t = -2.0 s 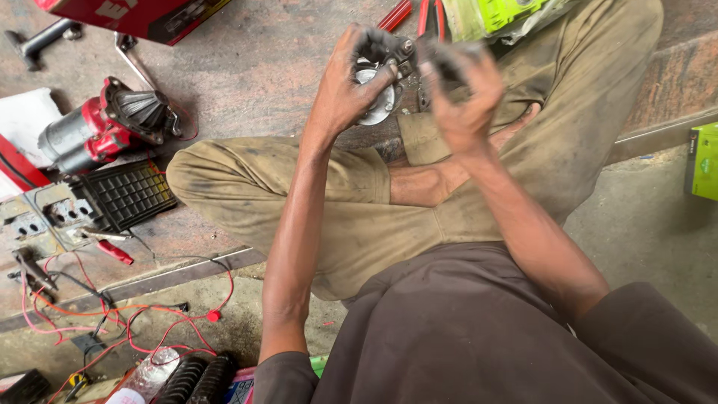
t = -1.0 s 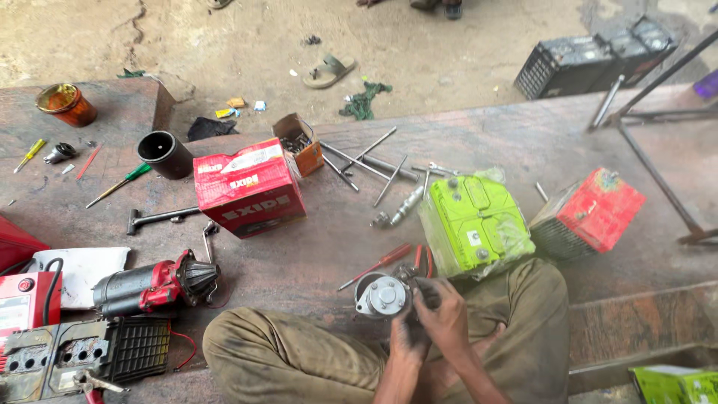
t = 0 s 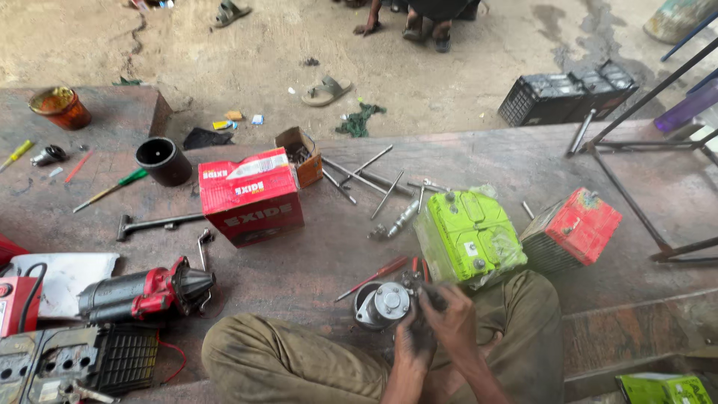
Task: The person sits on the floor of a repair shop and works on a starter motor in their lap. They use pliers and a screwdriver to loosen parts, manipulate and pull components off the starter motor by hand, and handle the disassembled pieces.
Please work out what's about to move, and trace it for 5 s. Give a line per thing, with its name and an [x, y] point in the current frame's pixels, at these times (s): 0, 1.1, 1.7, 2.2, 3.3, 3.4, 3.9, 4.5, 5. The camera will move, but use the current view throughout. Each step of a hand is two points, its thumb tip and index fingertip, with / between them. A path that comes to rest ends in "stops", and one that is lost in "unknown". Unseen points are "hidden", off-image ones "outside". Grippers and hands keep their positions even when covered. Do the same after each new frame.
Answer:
starter motor with silver end cap: [389, 301] [401, 309] [400, 309] [400, 309] [394, 310] [395, 309] [396, 310] [391, 309] [390, 308]
left hand: [412, 302]/[420, 288] [427, 318]/[419, 307] [427, 318]/[422, 309] [429, 318]/[423, 308] [419, 322]/[419, 310] [419, 321]/[419, 310] [422, 322]/[418, 311] [419, 322]/[415, 310] [416, 318]/[414, 307]
right hand: [422, 294]/[425, 286] [436, 307]/[434, 294] [435, 300]/[434, 290] [432, 305]/[431, 296] [424, 311]/[424, 298] [426, 312]/[425, 298] [436, 312]/[435, 299] [425, 310]/[425, 297] [423, 306]/[424, 294]

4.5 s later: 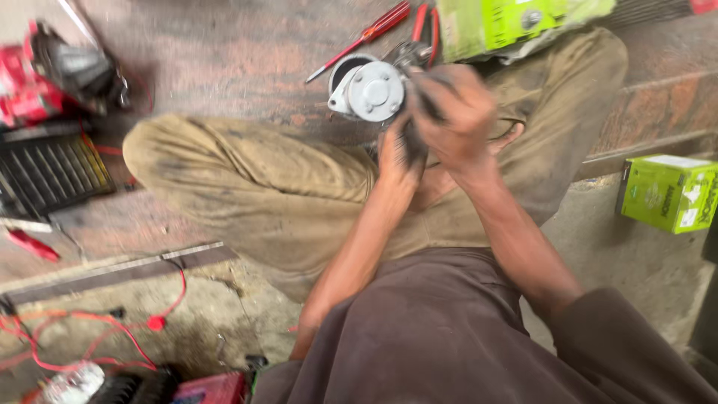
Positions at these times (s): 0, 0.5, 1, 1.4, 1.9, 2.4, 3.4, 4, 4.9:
starter motor with silver end cap: [375, 89] [373, 89] [371, 89] [400, 83] [400, 83] [381, 92] [372, 90] [373, 91] [375, 72]
left hand: [411, 106]/[408, 87] [408, 102]/[407, 83] [405, 99]/[409, 84] [421, 132]/[418, 112] [397, 63]/[396, 49] [392, 57]/[390, 54] [388, 64]/[387, 60] [387, 71]/[387, 61] [387, 94]/[387, 37]
right hand: [422, 97]/[425, 78] [420, 91]/[424, 74] [436, 97]/[438, 80] [447, 78]/[449, 63] [413, 71]/[414, 53] [408, 85]/[414, 61] [405, 82]/[411, 66] [407, 89]/[414, 74] [416, 89]/[417, 68]

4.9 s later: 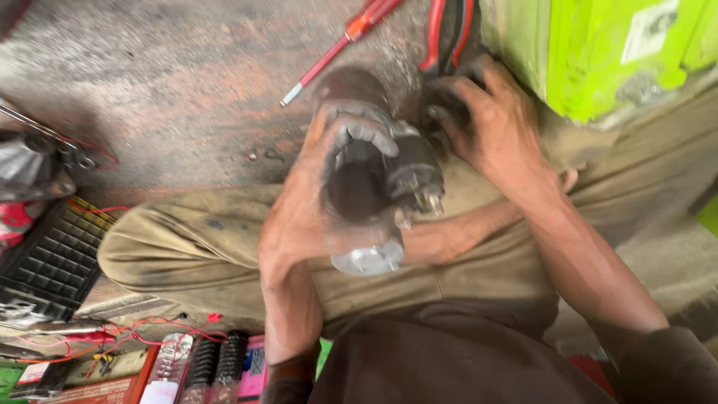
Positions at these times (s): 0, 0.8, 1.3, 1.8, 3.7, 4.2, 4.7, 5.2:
starter motor with silver end cap: [372, 185] [369, 198] [369, 198] [369, 198] [369, 198] [368, 194] [381, 214] [381, 206]
left hand: [390, 216]/[385, 148] [263, 57]/[244, 33] unknown
right hand: [437, 115]/[438, 87] [441, 99]/[447, 71] [496, 133]/[505, 99] [422, 167]/[427, 151] unknown

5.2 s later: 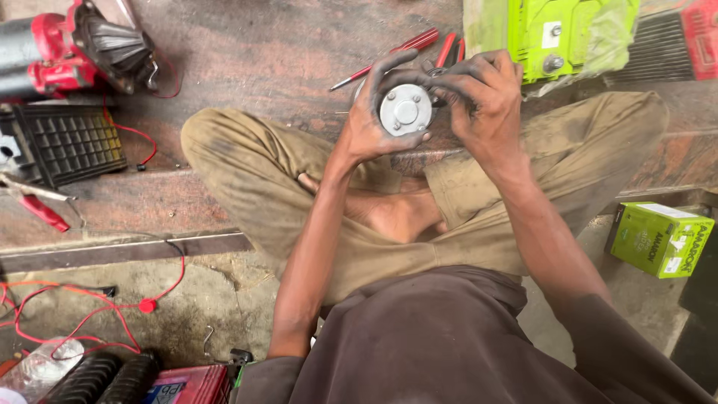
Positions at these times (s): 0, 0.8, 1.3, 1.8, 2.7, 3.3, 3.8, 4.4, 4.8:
starter motor with silver end cap: [406, 108] [417, 104] [417, 104] [417, 104] [396, 102] [398, 104] [399, 102] [391, 105] [392, 106]
left hand: [427, 139]/[409, 52] [422, 158]/[418, 93] [598, 225]/[674, 204] [505, 153]/[569, 109] [404, 127]/[394, 76] stops
right hand: [449, 93]/[442, 85] [439, 98]/[439, 80] [423, 87]/[430, 72] [421, 100]/[425, 67] [497, 50]/[502, 37] [434, 99]/[430, 71] [451, 94]/[445, 72] [429, 105]/[420, 91] [433, 96]/[419, 86]

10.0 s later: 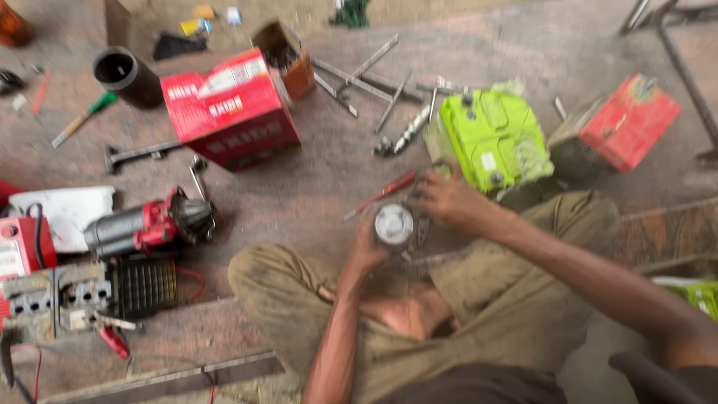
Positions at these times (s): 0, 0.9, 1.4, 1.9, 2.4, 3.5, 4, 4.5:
starter motor with silver end cap: [395, 224] [399, 229] [399, 229] [399, 226] [399, 224] [405, 236] [405, 236] [405, 225]
pliers with red and black handles: [422, 228] [422, 228] [422, 228] [430, 189] [430, 194] [445, 186] [441, 189] [455, 190]
left hand: [410, 242]/[394, 205] [413, 251]/[393, 210] [414, 252]/[394, 211] [423, 250]/[400, 201] [419, 239]/[399, 199] [423, 196]/[417, 176] [419, 201]/[411, 181] [421, 242]/[412, 196]
right hand: [428, 211]/[411, 204] [434, 210]/[422, 204] [434, 209]/[430, 205] [419, 203]/[420, 183] [388, 192]/[425, 150] [490, 164]/[469, 158] [495, 183]/[452, 173] [478, 163]/[468, 147]

